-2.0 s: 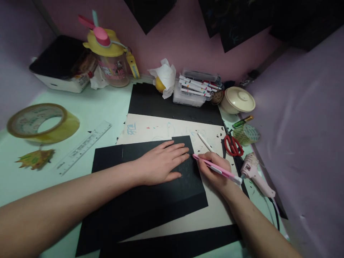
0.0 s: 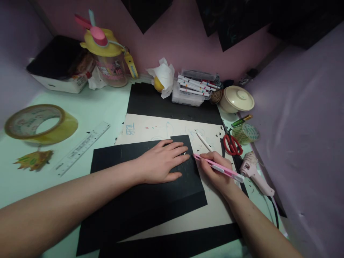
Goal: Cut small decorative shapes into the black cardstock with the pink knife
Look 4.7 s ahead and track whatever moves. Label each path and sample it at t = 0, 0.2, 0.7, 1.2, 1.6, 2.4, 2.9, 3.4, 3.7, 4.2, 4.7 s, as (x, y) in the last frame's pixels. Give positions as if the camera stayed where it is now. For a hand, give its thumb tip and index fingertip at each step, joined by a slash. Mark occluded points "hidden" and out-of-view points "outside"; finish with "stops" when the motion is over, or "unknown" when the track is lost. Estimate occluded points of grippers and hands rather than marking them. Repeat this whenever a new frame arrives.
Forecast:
pink craft knife: (218, 167) (217, 168) (216, 168) (217, 167) (216, 169) (214, 175) (215, 176) (213, 174) (212, 173) (213, 174) (216, 175)
right hand: (203, 159)/(201, 161) (202, 160)/(200, 161) (200, 160)/(199, 160) (201, 159)/(200, 161) (200, 161)/(199, 161) (199, 163)/(199, 166) (200, 163)/(201, 169) (199, 163)/(197, 165) (198, 162)/(197, 165) (199, 163)/(197, 167) (200, 163)/(200, 169)

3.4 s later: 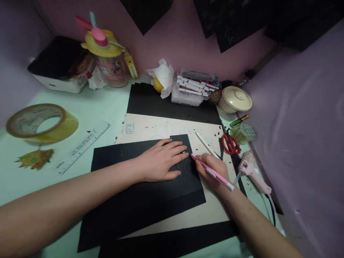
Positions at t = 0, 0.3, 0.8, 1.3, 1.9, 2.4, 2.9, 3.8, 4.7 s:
pink craft knife: (212, 172) (211, 171) (212, 172) (214, 173) (220, 160) (217, 160) stops
right hand: (197, 161)/(196, 163) (197, 161)/(196, 163) (198, 161)/(196, 165) (199, 161)/(199, 167) (204, 155)/(202, 154) (199, 157)/(196, 158) stops

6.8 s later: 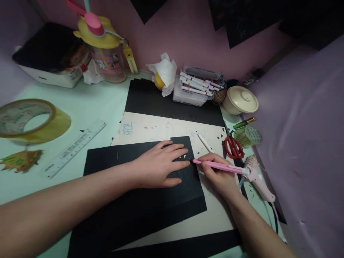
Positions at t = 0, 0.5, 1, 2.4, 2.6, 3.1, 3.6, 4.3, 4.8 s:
pink craft knife: (220, 167) (221, 166) (220, 165) (224, 165) (216, 166) (210, 160) (228, 168) (219, 170) (218, 170)
right hand: (202, 162)/(199, 163) (202, 162)/(199, 163) (203, 163)/(199, 163) (207, 160)/(203, 157) (200, 159)/(199, 150) (201, 154)/(203, 145) (212, 156)/(204, 152) (205, 162)/(204, 162) (200, 160)/(199, 160)

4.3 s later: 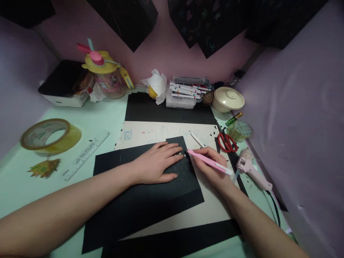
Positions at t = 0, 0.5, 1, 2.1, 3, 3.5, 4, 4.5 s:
pink craft knife: (209, 162) (208, 163) (205, 165) (200, 178) (198, 177) (200, 178) (200, 177) (200, 175)
right hand: (196, 157)/(196, 157) (192, 156)/(192, 156) (191, 158)/(190, 159) (188, 163)/(186, 167) (187, 161)/(186, 167) (188, 162)/(186, 168) (187, 161)/(186, 165) (188, 160)/(187, 164)

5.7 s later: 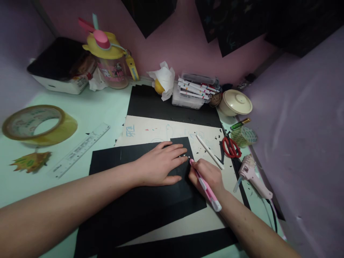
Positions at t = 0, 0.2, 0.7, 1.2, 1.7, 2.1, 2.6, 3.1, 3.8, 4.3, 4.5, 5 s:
pink craft knife: (205, 185) (205, 182) (222, 167) (228, 162) (221, 160) (220, 161) (222, 164) (216, 169) (215, 173) (216, 171) stops
left hand: (181, 178)/(188, 160) (181, 178)/(188, 159) (181, 177)/(189, 159) (179, 176)/(182, 157) (179, 177)/(188, 157) (179, 175)/(188, 157) (186, 202)/(189, 170) (190, 207)/(190, 174) stops
right hand: (193, 166)/(191, 172) (193, 164)/(192, 169) (206, 156)/(205, 157) (212, 153)/(213, 149) (205, 154)/(203, 157) (204, 156)/(202, 155) (205, 158)/(204, 159) (197, 162)/(197, 164) stops

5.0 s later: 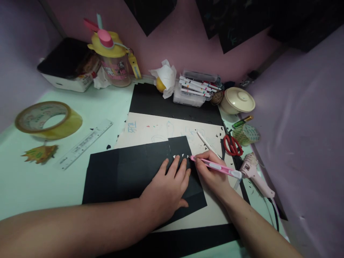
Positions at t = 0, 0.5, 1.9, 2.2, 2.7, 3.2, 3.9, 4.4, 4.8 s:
pink craft knife: (215, 166) (215, 166) (215, 167) (216, 166) (201, 177) (204, 161) (212, 160) (218, 161) (223, 163)
black cardstock with small cutouts: (142, 182) (142, 182) (142, 182) (142, 182) (141, 190) (141, 191) (141, 190) (140, 189) (143, 172)
left hand: (189, 204)/(189, 171) (189, 203)/(189, 171) (189, 203)/(189, 170) (189, 203)/(189, 170) (190, 203)/(189, 171) (189, 202)/(188, 173) (189, 204)/(189, 174) (188, 203)/(190, 171) (184, 191)/(188, 163)
right hand: (197, 159)/(197, 162) (198, 159)/(198, 162) (197, 160)/(197, 162) (199, 158)/(197, 156) (191, 161)/(184, 155) (200, 154)/(195, 145) (201, 155)/(197, 146) unknown

